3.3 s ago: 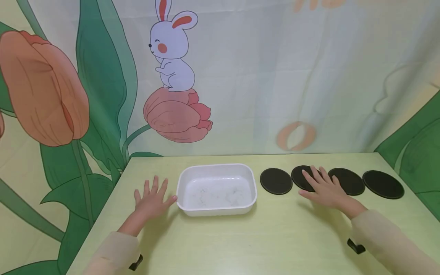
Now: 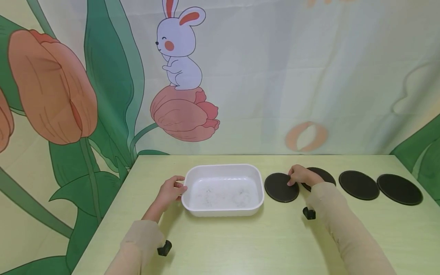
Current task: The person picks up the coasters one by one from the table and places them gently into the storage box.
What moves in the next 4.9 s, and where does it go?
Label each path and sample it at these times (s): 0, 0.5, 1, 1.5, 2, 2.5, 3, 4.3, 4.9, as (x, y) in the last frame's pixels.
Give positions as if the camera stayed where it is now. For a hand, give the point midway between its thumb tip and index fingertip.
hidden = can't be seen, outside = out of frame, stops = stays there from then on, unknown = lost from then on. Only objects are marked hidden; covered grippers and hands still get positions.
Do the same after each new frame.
round black coaster: (281, 187) (283, 185) (285, 176) (268, 173) (244, 179) (230, 183) (222, 187) (222, 192) (222, 192)
right hand: (283, 177) (286, 171) (292, 163) (276, 162) (254, 166) (241, 171) (236, 177) (251, 167) (278, 159)

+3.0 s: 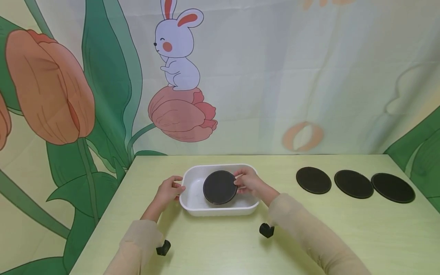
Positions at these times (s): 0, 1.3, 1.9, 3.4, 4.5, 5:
right hand: (233, 177) (248, 167) (275, 159) (309, 161) (311, 168) (307, 173)

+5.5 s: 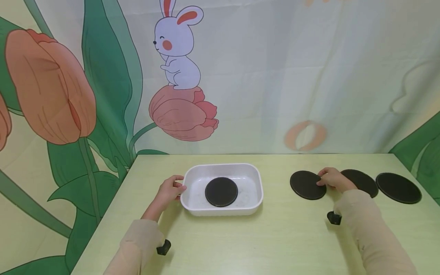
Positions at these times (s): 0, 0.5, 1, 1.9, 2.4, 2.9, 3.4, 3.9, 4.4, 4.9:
round black coaster: (308, 185) (308, 186) (308, 185) (294, 175) (277, 174) (257, 177) (242, 180) (232, 184) (224, 186) (221, 189)
right hand: (310, 176) (309, 178) (312, 173) (301, 164) (285, 162) (266, 166) (253, 169) (244, 172) (236, 175) (234, 178)

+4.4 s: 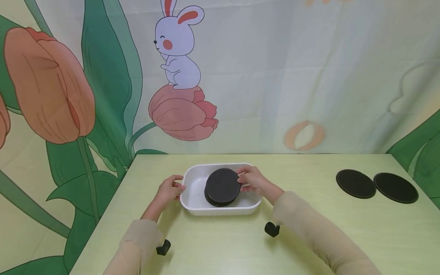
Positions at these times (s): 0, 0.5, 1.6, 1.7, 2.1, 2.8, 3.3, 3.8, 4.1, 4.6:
right hand: (236, 174) (233, 178) (236, 174) (237, 173) (249, 166) (276, 162) (295, 157) (315, 155) (323, 156) (332, 162)

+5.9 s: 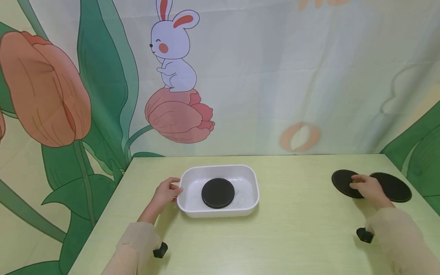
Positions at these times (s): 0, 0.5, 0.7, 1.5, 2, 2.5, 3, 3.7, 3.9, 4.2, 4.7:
round black coaster: (351, 184) (347, 187) (347, 187) (345, 188) (337, 190) (336, 192) (335, 195) (332, 188) (327, 184) (317, 178) (299, 178)

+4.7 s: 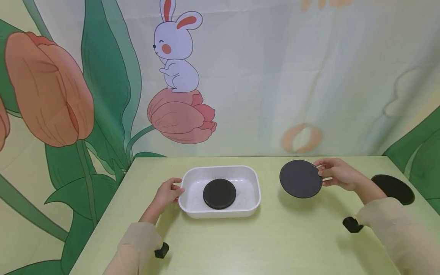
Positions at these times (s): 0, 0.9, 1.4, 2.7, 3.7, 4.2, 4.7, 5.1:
round black coaster: (301, 179) (264, 180) (249, 182) (220, 189) stops
right hand: (307, 167) (273, 168) (259, 169) (234, 179) (235, 182) (235, 180) (246, 177) (261, 176)

